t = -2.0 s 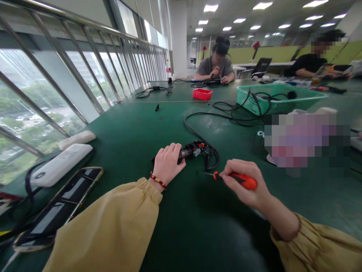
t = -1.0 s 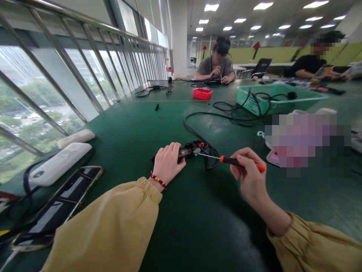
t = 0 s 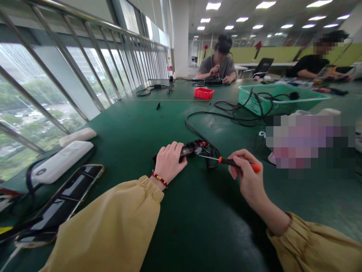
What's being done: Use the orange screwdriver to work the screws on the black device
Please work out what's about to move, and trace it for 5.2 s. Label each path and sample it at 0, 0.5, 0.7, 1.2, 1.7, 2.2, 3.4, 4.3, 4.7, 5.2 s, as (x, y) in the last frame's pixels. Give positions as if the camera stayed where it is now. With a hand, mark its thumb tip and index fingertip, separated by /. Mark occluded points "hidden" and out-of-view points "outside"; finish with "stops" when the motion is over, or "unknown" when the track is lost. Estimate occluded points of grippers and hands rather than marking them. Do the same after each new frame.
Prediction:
right hand: (234, 157)/(233, 162) (233, 157)/(233, 159) (229, 161)/(241, 153) (227, 164)/(235, 154) (224, 165)/(232, 154) (223, 166)/(227, 157) (230, 162)/(233, 165) (231, 157)/(239, 151) (233, 155)/(238, 151) (229, 160)/(243, 147)

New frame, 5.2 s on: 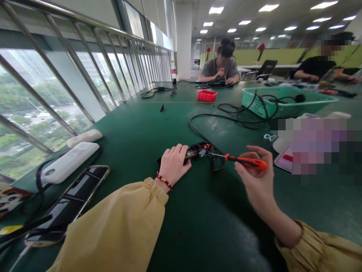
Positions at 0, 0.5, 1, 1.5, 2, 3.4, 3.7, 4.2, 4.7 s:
orange and black screwdriver: (239, 160) (239, 165) (239, 157) (238, 166) (239, 163) (210, 193) stops
black corded device: (188, 153) (188, 153) (188, 152) (188, 153) (188, 152) (127, 144) (129, 144) (161, 144) (188, 142)
left hand: (187, 159)/(188, 152) (187, 159)/(187, 151) (188, 159)/(188, 151) (187, 159)/(187, 151) (188, 160)/(188, 151) (131, 144)/(129, 138) (133, 145)/(133, 139) (162, 148)/(165, 140) (181, 142)/(180, 135)
right hand: (235, 163)/(249, 150) (236, 160)/(240, 158) (235, 162)/(252, 148) (235, 161)/(238, 155) (233, 164)/(245, 151) (211, 204)/(203, 199) (211, 203)/(202, 198) stops

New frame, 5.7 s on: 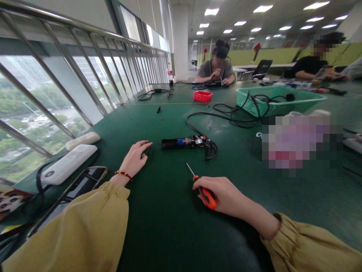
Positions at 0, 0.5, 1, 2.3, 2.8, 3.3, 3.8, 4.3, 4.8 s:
orange and black screwdriver: (201, 187) (206, 182) (221, 164) (213, 175) (213, 175) (213, 175) (213, 175) (217, 171) (222, 160)
black corded device: (184, 142) (184, 142) (184, 142) (179, 145) (180, 144) (180, 144) (180, 144) (180, 144) (178, 148)
left hand: (146, 154)/(153, 145) (157, 167)/(165, 164) (188, 161)/(192, 160) (185, 146)/(185, 145) (186, 146)/(185, 145) (188, 146)/(189, 144) (194, 149)/(196, 148) (192, 153)/(195, 152) (183, 154)/(179, 141)
right hand: (204, 198)/(194, 192) (204, 189)/(198, 184) (214, 165)/(214, 168) (207, 180)/(207, 181) (207, 181)/(207, 181) (207, 181)/(207, 182) (206, 181)/(207, 182) (212, 172)/(208, 169) (222, 168)/(224, 161)

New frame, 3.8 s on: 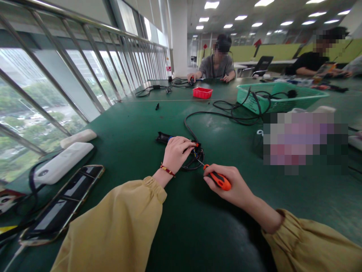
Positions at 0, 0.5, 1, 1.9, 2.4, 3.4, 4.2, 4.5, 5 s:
orange and black screwdriver: (213, 174) (217, 170) (223, 158) (218, 163) (218, 163) (219, 163) (218, 162) (216, 163) (219, 159)
left hand: (194, 147)/(195, 146) (191, 151)/(194, 150) (182, 152)/(178, 139) (183, 153)/(181, 143) stops
right hand: (206, 180)/(207, 181) (212, 171)/(207, 168) (223, 167)/(224, 160) (220, 167)/(220, 164) (220, 168)/(219, 165) (218, 168)/(216, 163) (222, 169)/(226, 156) (219, 168)/(223, 157) (221, 165)/(227, 156)

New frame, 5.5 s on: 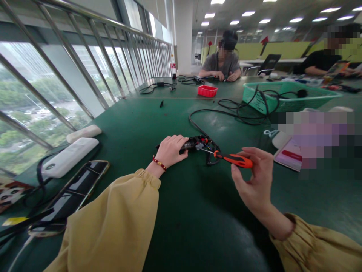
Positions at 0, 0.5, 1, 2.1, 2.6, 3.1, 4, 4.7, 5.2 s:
right hand: (233, 165)/(244, 151) (226, 162)/(230, 155) (229, 163)/(236, 152) (228, 163)/(236, 153) (225, 164)/(229, 156) (229, 163)/(240, 147) (224, 164)/(227, 155) (226, 162)/(231, 153) (226, 161)/(230, 153)

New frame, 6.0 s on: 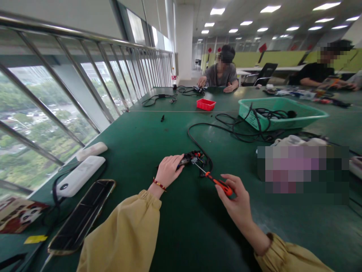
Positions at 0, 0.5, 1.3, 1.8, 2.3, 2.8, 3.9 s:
orange and black screwdriver: (215, 181) (215, 177) (213, 155) (212, 154) (212, 154) (210, 156) (209, 156)
right hand: (218, 186)/(221, 178) (220, 185)/(226, 176) (216, 151)/(216, 144) (218, 157)/(216, 147) (218, 156)/(215, 145) (210, 154)/(213, 152) (211, 157)/(219, 159)

